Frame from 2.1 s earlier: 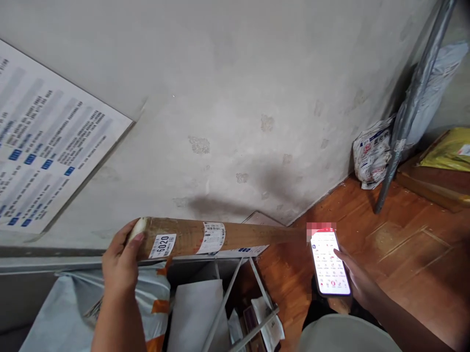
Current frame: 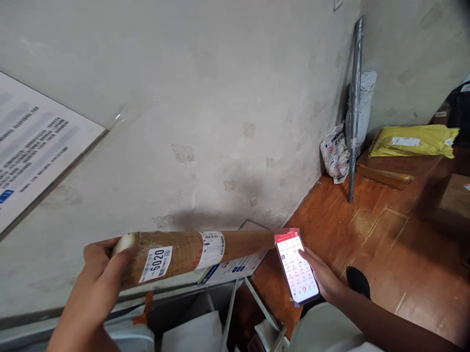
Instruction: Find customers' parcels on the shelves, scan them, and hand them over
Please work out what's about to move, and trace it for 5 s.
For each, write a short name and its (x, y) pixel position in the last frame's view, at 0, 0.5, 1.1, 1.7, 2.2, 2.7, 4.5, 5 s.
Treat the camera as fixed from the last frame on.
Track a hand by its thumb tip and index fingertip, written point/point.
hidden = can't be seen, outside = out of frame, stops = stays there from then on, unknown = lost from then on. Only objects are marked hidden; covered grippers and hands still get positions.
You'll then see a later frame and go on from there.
long brown cardboard tube parcel: (204, 250) (207, 248) (205, 253) (194, 257) (188, 263) (188, 266) hidden hidden
smartphone: (297, 266) (302, 266) (296, 270) (233, 302) (228, 314) (231, 314) outside outside
left hand: (132, 245)/(121, 244) (133, 240)/(124, 239) (129, 247)/(119, 245) (127, 247)/(117, 246) (123, 254)/(116, 251) (122, 258)/(114, 254) unknown
right hand: (298, 251)/(292, 249) (302, 250)/(296, 248) (298, 252)/(290, 257) (236, 260)/(214, 296) (233, 267)/(201, 300) (233, 267)/(205, 294) outside/(427, 323) unknown

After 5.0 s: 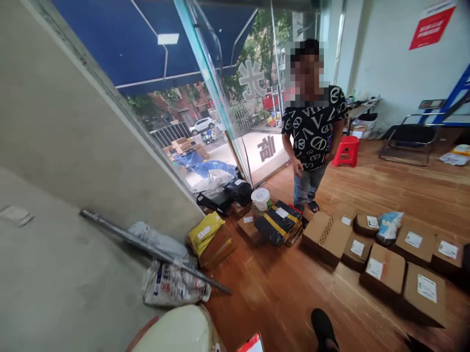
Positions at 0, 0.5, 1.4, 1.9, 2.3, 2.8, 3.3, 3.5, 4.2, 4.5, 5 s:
long brown cardboard tube parcel: hidden (324, 180) (314, 78) stops
smartphone: (297, 301) (309, 257) (358, 226) (333, 228) (318, 222) (313, 223) stops

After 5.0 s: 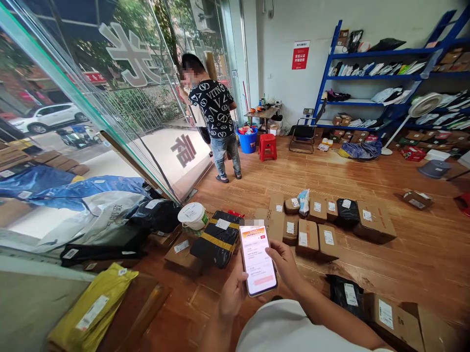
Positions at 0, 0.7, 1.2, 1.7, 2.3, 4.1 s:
right hand: (265, 249)/(260, 248) (266, 246)/(261, 248) (271, 241)/(265, 248) (265, 245)/(261, 246) (262, 267)/(259, 246) (278, 258)/(266, 233)

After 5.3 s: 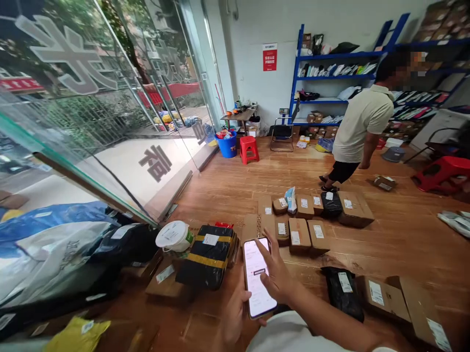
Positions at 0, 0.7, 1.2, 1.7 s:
smartphone: (259, 277) (311, 225) (364, 210) (428, 223)
right hand: (261, 277)/(256, 243) (316, 220)/(313, 215) (373, 194)/(376, 198) (439, 221)/(444, 221)

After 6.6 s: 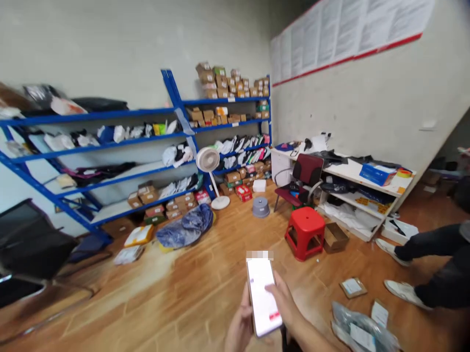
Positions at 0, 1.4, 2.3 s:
smartphone: (264, 293) (242, 175) (249, 159)
right hand: (265, 292)/(262, 280) (245, 176)/(242, 174) (251, 160)/(248, 159)

